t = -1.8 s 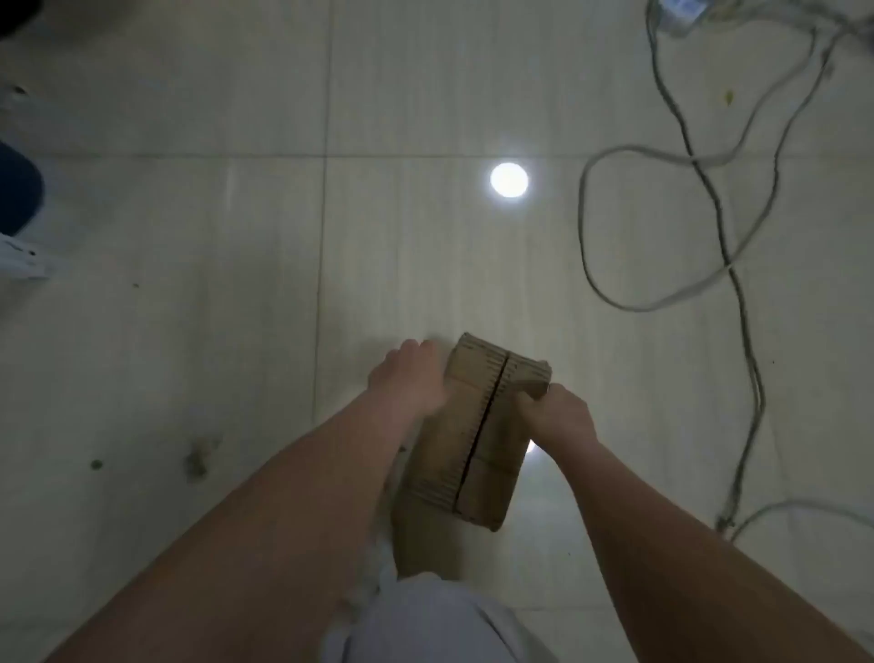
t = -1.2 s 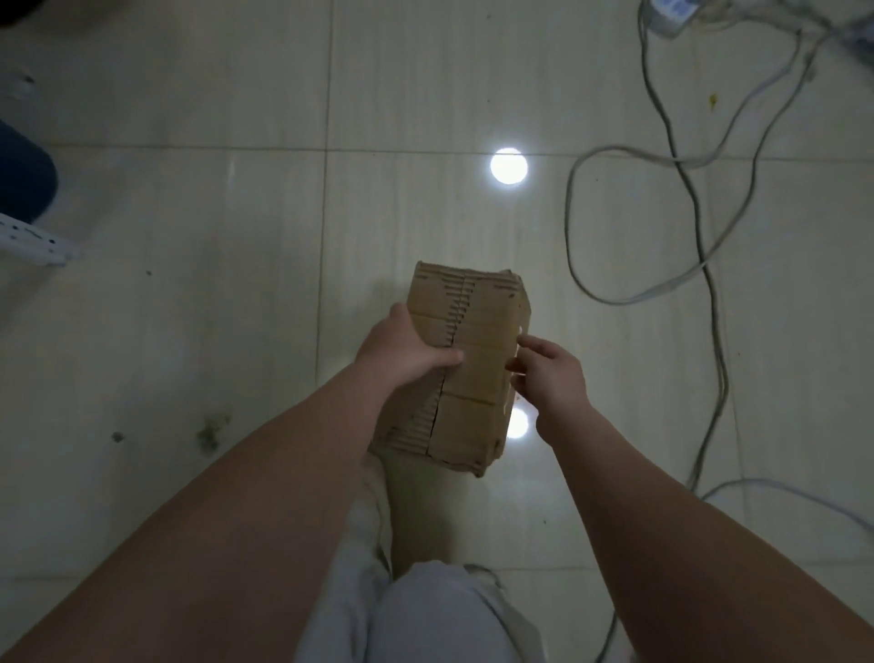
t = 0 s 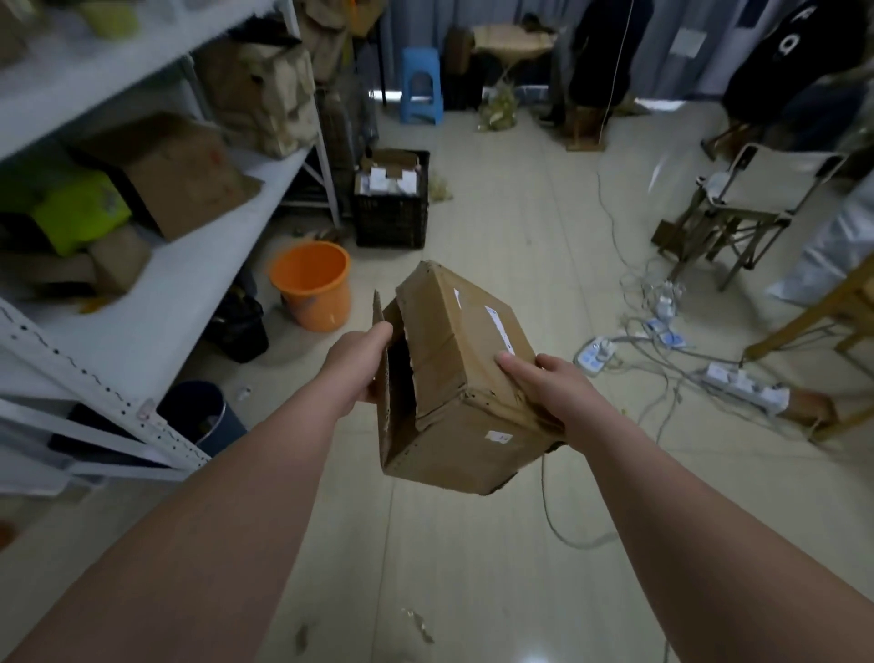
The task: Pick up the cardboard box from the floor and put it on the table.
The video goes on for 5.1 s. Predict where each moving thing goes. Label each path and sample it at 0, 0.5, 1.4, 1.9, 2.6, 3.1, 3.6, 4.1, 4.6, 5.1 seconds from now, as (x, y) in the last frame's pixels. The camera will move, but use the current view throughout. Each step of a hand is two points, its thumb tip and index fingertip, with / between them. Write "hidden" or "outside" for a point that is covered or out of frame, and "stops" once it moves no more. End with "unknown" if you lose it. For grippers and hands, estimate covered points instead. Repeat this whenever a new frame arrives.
brown cardboard box with torn white labels: (457, 380) (407, 294) (474, 135) (479, 105) (453, 36) (487, 9) outside outside outside outside
left hand: (389, 332)/(400, 352) (314, 246)/(321, 243) (434, 59)/(433, 61) (479, 84)/(481, 79) (451, 14)/(446, 21) outside/(467, 7) outside outside outside outside
right hand: (496, 351)/(514, 367) (463, 248)/(473, 275) (525, 101)/(522, 106) (515, 67)/(514, 63) outside/(488, 14) (521, 3)/(521, 16) outside outside outside outside

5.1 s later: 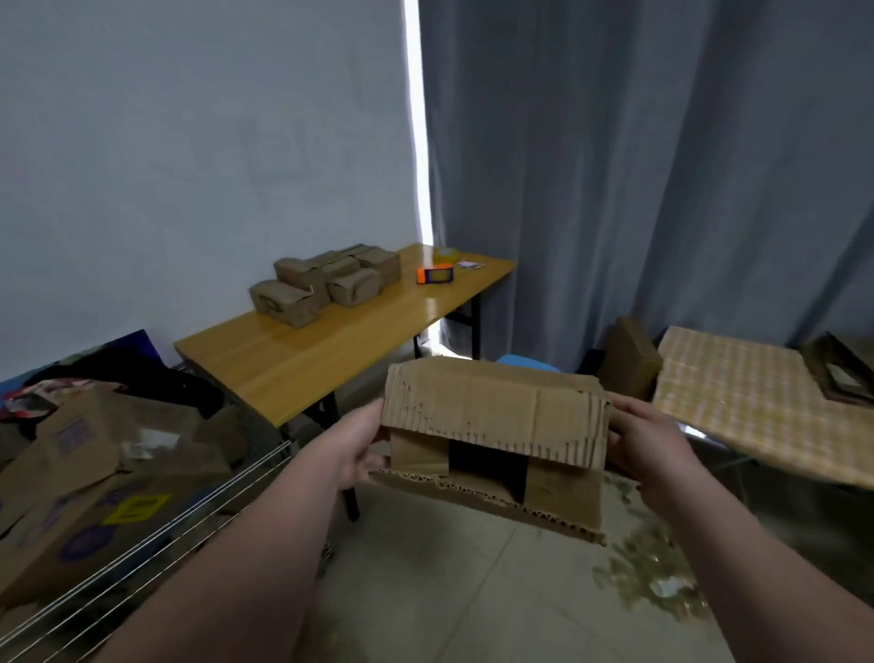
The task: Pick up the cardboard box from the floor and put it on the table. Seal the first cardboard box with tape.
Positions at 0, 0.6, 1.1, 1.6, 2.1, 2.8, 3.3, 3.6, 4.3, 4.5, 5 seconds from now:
brown cardboard box with torn white labels: (492, 440) (484, 313) (451, 257) (441, 235) (422, 237) (397, 254) (392, 251) (388, 248) (389, 255) stops
orange and blue tape dispenser: (434, 275) (434, 275) (434, 275) (434, 275) (434, 275) (434, 275) (434, 275) (434, 275) (436, 279) (424, 266) (388, 228)
left hand: (402, 396)/(419, 418) (408, 317)/(422, 322) (396, 257)/(404, 272) (396, 243)/(403, 257) (386, 249)/(391, 261) (365, 267)/(369, 266) (375, 261)/(361, 253) (391, 258)/(371, 251) (395, 275)/(374, 253) stops
right hand: (598, 408)/(584, 395) (531, 288)/(519, 311) (485, 248)/(476, 265) (465, 234)/(460, 246) (434, 239)/(435, 249) (413, 249)/(410, 260) (401, 241)/(397, 249) (397, 246)/(395, 249) (440, 279)/(442, 277) (426, 257)/(431, 262) (391, 220)/(383, 216)

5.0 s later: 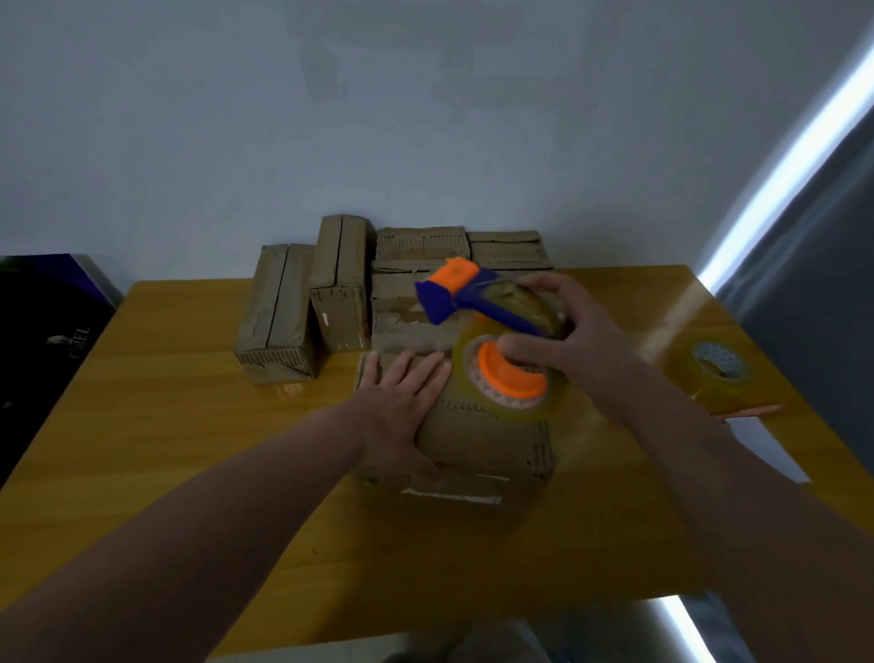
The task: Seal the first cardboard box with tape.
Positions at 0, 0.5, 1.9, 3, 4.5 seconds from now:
brown cardboard box with torn white labels: (457, 433) (451, 433) (437, 434) (445, 433) (404, 420)
orange and blue tape dispenser: (498, 335) (491, 358) (464, 381) (463, 377) (515, 378)
left hand: (444, 471)/(452, 357) (440, 426)/(431, 361) (321, 386)/(319, 407) (404, 445)/(380, 392) (411, 455)/(436, 349)
right hand: (494, 343)/(513, 282) (502, 390)/(496, 313) (485, 394)/(445, 337) (482, 387)/(445, 329) (542, 397)/(505, 341)

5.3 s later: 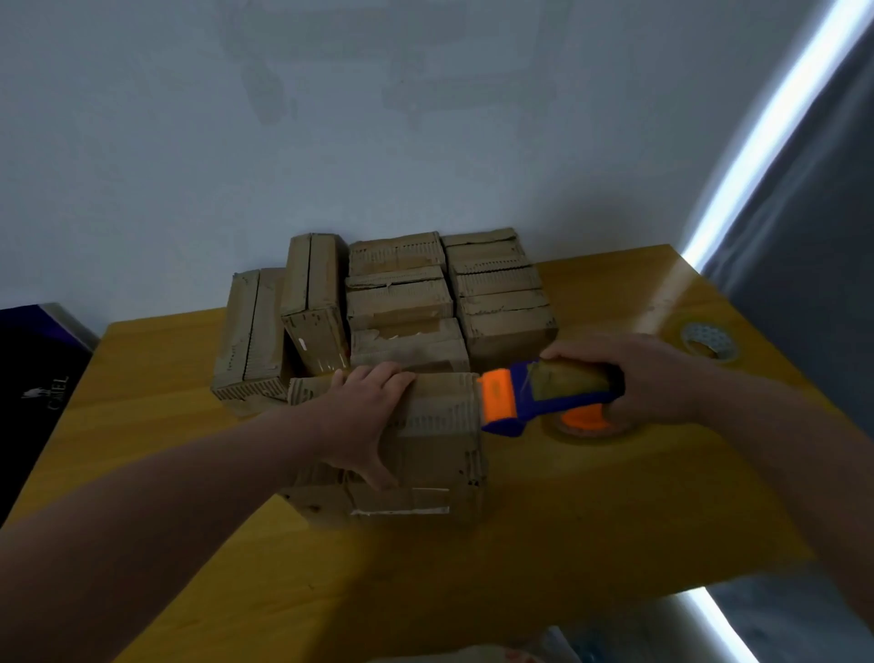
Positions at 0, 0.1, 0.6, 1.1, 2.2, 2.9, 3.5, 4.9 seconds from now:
brown cardboard box with torn white labels: (388, 444) (389, 444) (384, 445) (333, 448) (335, 443) (327, 447) (323, 459) (357, 462)
orange and blue tape dispenser: (560, 392) (575, 399) (546, 410) (503, 424) (483, 424) (500, 433) (487, 438) (538, 390)
left hand: (398, 487)/(419, 370) (399, 487)/(419, 369) (431, 485)/(457, 371) (444, 462)/(440, 379) (440, 457)/(439, 386) (445, 451)/(442, 380) (398, 439)/(382, 383) (376, 503)/(436, 380)
right hand: (583, 409)/(538, 345) (598, 421)/(554, 357) (560, 410)/(517, 361) (512, 432)/(482, 374) (491, 416)/(446, 380) (491, 437)/(483, 382) (490, 457)/(502, 405) (528, 407)/(558, 347)

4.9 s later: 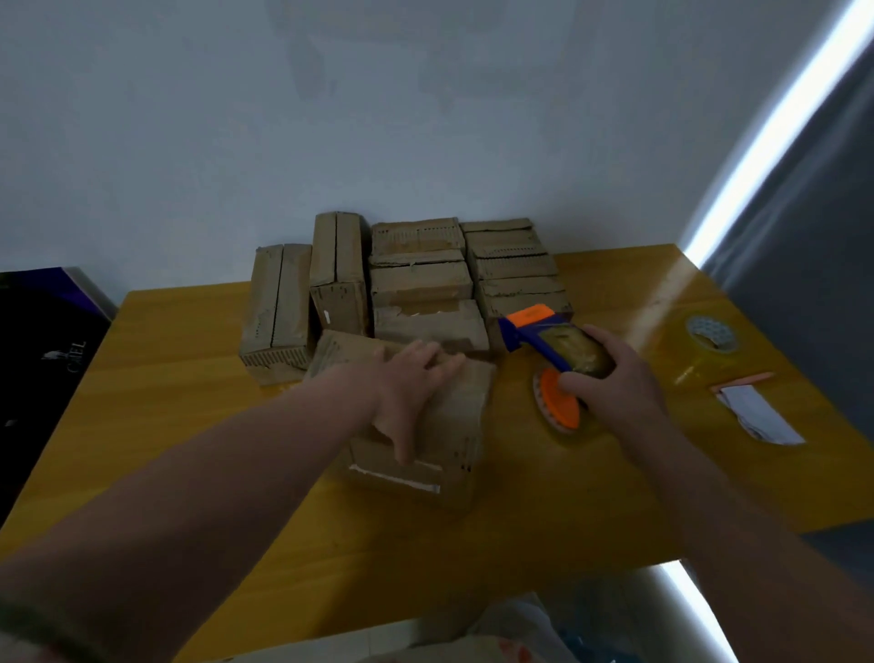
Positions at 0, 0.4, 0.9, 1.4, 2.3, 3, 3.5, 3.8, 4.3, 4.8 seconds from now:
brown cardboard box with torn white labels: (399, 414) (421, 431) (439, 436) (543, 422) (547, 418) (573, 383) (576, 381) (584, 378) (592, 385) (606, 408)
orange and blue tape dispenser: (563, 361) (556, 358) (553, 379) (643, 385) (631, 347) (662, 312) (629, 257) (604, 245) (601, 252) (657, 293)
left hand: (409, 459)/(465, 349) (396, 460)/(500, 431) (368, 442)/(400, 340) (534, 394)/(533, 351) (503, 468)/(556, 387) (592, 445)/(583, 349) (586, 342)/(580, 298) (588, 342)/(577, 297) (594, 362)/(593, 327) (649, 440)/(630, 372)
right hand: (554, 375)/(582, 322) (556, 370)/(576, 318) (559, 389)/(564, 333) (643, 387)/(679, 351) (625, 368)/(663, 312) (656, 323)/(700, 277) (628, 264)/(652, 221) (609, 251)/(620, 210) (607, 258)/(615, 210) (666, 300)/(680, 239)

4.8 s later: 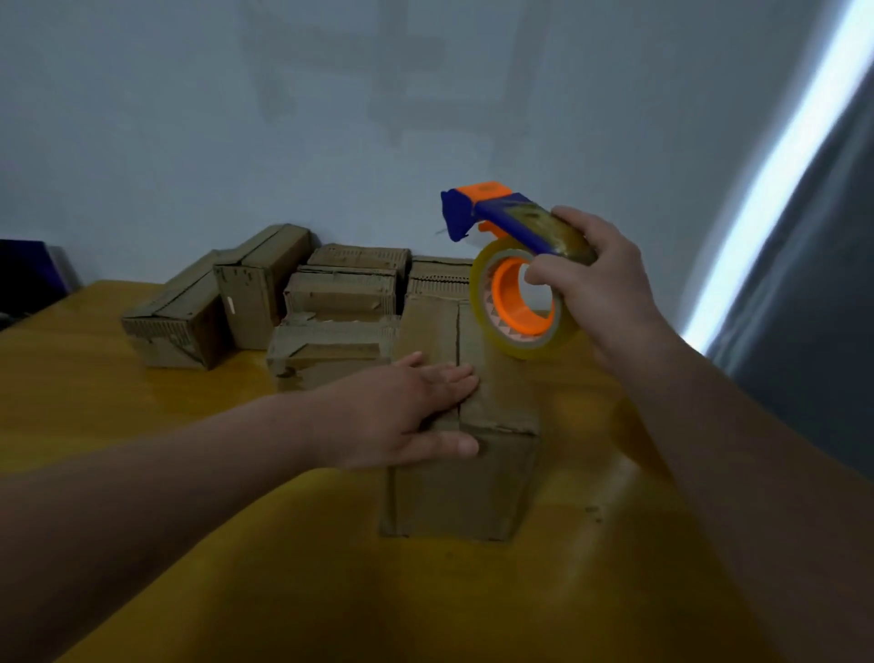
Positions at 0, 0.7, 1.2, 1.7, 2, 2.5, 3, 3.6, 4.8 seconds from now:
brown cardboard box with torn white labels: (460, 414) (459, 423) (453, 423) (453, 423) (453, 423) (453, 423) (453, 423) (453, 423) (442, 422)
orange and blue tape dispenser: (522, 265) (543, 305) (567, 311) (553, 340) (593, 376) (591, 407) (588, 414) (593, 423) (659, 462)
left hand: (476, 442)/(491, 367) (486, 464)/(502, 372) (436, 273)/(438, 297) (431, 317)/(440, 326) (365, 354)/(372, 362) (355, 398)/(358, 425) (370, 408)/(380, 438) (352, 422)/(365, 411) (417, 444)/(438, 371)
right hand: (523, 266)/(550, 205) (555, 312)/(579, 256) (570, 334)/(580, 244) (544, 350)/(532, 253) (587, 380)/(548, 289) (584, 411)/(538, 331) (584, 421)/(535, 343) (589, 426)/(549, 351) (656, 471)/(619, 388)

